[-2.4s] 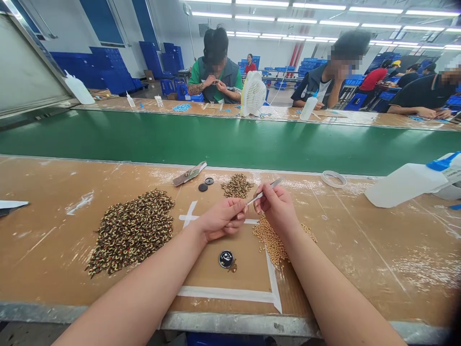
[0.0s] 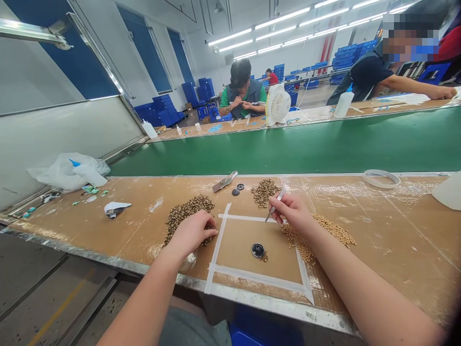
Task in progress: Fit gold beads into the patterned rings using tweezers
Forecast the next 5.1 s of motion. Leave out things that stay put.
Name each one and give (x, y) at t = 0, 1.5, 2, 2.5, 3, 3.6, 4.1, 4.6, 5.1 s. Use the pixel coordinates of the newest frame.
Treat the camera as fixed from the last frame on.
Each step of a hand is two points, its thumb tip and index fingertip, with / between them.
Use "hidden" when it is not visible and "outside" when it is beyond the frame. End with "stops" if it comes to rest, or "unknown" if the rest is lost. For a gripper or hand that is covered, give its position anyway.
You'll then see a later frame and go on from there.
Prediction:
metal tweezers: (276, 203) (268, 215) (260, 226) (261, 226) (275, 207) (297, 187) stops
left hand: (216, 230)/(213, 229) (275, 198)/(273, 195) (278, 202)/(279, 199) (277, 202)/(280, 201) (280, 206)/(283, 202) (282, 207)/(282, 200) (282, 207)/(281, 200) (281, 207)/(274, 202) (278, 205)/(263, 201)
right hand: (270, 198)/(271, 211) (260, 217)/(269, 227) (252, 231)/(265, 242) (253, 233)/(264, 241) (268, 206)/(273, 217) (293, 180)/(294, 192) (291, 182)/(291, 194) (287, 183)/(289, 196) (287, 183)/(287, 196)

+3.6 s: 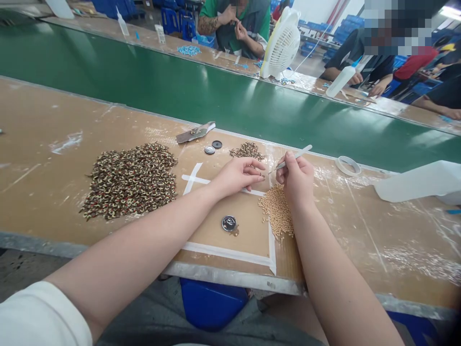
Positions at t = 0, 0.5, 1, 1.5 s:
left hand: (265, 179)/(265, 172) (265, 180)/(264, 171) (264, 180)/(257, 172) (261, 177)/(245, 169)

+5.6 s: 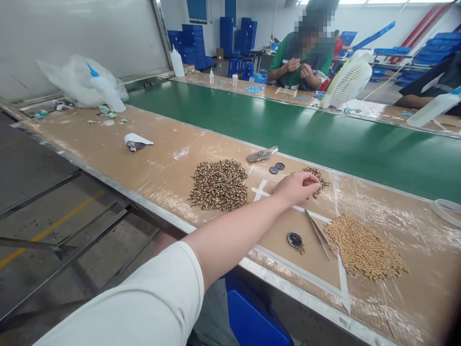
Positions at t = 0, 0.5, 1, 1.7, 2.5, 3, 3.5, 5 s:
metal tweezers: (319, 234) (319, 234) (319, 234) (316, 220) (359, 199) (347, 207) (350, 207) (382, 203)
left hand: (320, 186)/(320, 187) (319, 182)/(318, 183) (321, 180)/(319, 181) (323, 177)/(319, 181) (336, 188)/(322, 195) (335, 187)/(323, 194) (337, 189)/(323, 196) (342, 185)/(333, 197)

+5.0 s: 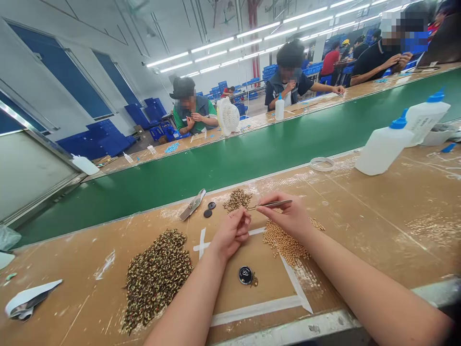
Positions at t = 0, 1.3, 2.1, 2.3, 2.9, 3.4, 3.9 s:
metal tweezers: (271, 205) (269, 205) (256, 248) (256, 250) (255, 250) (254, 245) (255, 240)
left hand: (244, 207)/(249, 217) (237, 204)/(241, 217) (192, 281)/(195, 283) (193, 281)/(192, 282) (194, 275)/(192, 278) (188, 268)/(188, 270) (188, 268)/(188, 272)
right hand: (259, 209)/(261, 206) (258, 208)/(263, 207) (252, 260)/(255, 254) (251, 264)/(254, 258) (250, 267)/(255, 261) (249, 258)/(254, 250) (249, 250)/(253, 247)

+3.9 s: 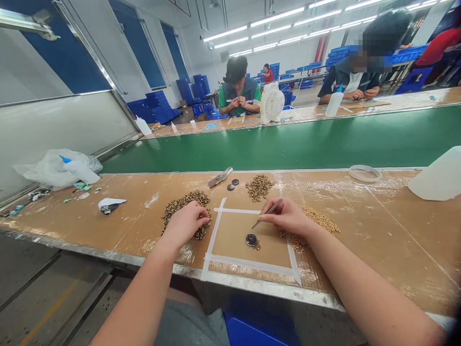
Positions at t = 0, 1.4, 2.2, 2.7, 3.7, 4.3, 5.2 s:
metal tweezers: (267, 212) (271, 205) (278, 198) (282, 194) stops
left hand: (207, 218)/(206, 221) (239, 230)/(236, 229) (264, 202)/(262, 201) (264, 200)/(261, 198) stops
right hand: (260, 218)/(264, 219) (263, 209)/(269, 210) (270, 199)/(275, 202) (275, 193)/(281, 196) (279, 187)/(284, 191) (275, 188)/(281, 192) (275, 189)/(281, 192)

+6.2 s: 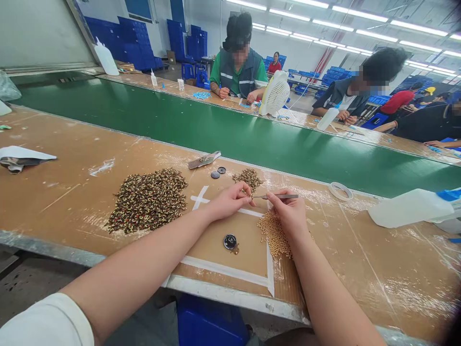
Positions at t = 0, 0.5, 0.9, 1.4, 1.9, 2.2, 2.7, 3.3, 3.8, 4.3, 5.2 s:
left hand: (252, 200)/(250, 197) (251, 201)/(250, 198) (250, 199)/(248, 196) (241, 197)/(237, 197) (242, 187)/(239, 188) (247, 193)/(244, 194) (258, 196)/(259, 207) (256, 192)/(251, 203) (260, 200)/(250, 212) (260, 200)/(250, 212) (223, 189)/(218, 192)
right hand: (268, 192)/(272, 198) (267, 193)/(272, 200) (275, 188)/(276, 194) (279, 188)/(274, 194) (271, 197)/(270, 203) (267, 199)/(268, 207) (276, 193)/(272, 195) (282, 189)/(275, 190) (280, 189)/(271, 193) (279, 191)/(271, 193) (271, 196)/(265, 203)

